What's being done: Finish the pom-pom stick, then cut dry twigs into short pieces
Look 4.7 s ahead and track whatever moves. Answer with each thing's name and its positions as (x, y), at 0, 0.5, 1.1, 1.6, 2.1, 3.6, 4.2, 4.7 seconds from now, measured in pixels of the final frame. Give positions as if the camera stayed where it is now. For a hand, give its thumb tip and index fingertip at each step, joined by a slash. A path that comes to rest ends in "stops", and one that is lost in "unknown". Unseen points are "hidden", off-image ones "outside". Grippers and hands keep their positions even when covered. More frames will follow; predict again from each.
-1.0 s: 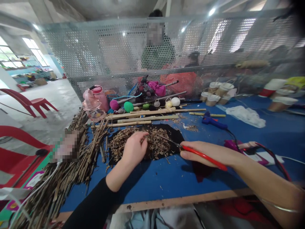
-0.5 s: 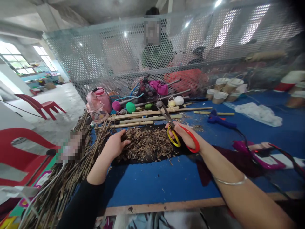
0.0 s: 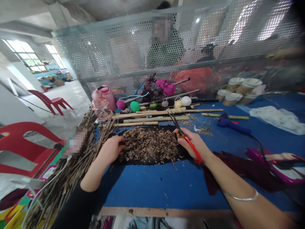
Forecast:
red and yellow handled scissors: (183, 136) (182, 140) (172, 152) (168, 152) (166, 153) (169, 150) (168, 151) (167, 152)
left hand: (124, 144)/(125, 143) (122, 138)/(120, 132) (167, 142)/(162, 144) (163, 146)/(160, 148) (160, 145)/(156, 146) (163, 148)/(161, 149) (163, 148)/(160, 149) (161, 146)/(159, 146)
right hand: (176, 139)/(175, 133) (174, 140)/(173, 134) (163, 159)/(165, 139) (160, 161)/(162, 143) (157, 160)/(160, 146) (160, 152)/(164, 149) (158, 158)/(161, 142) (158, 160)/(161, 145)

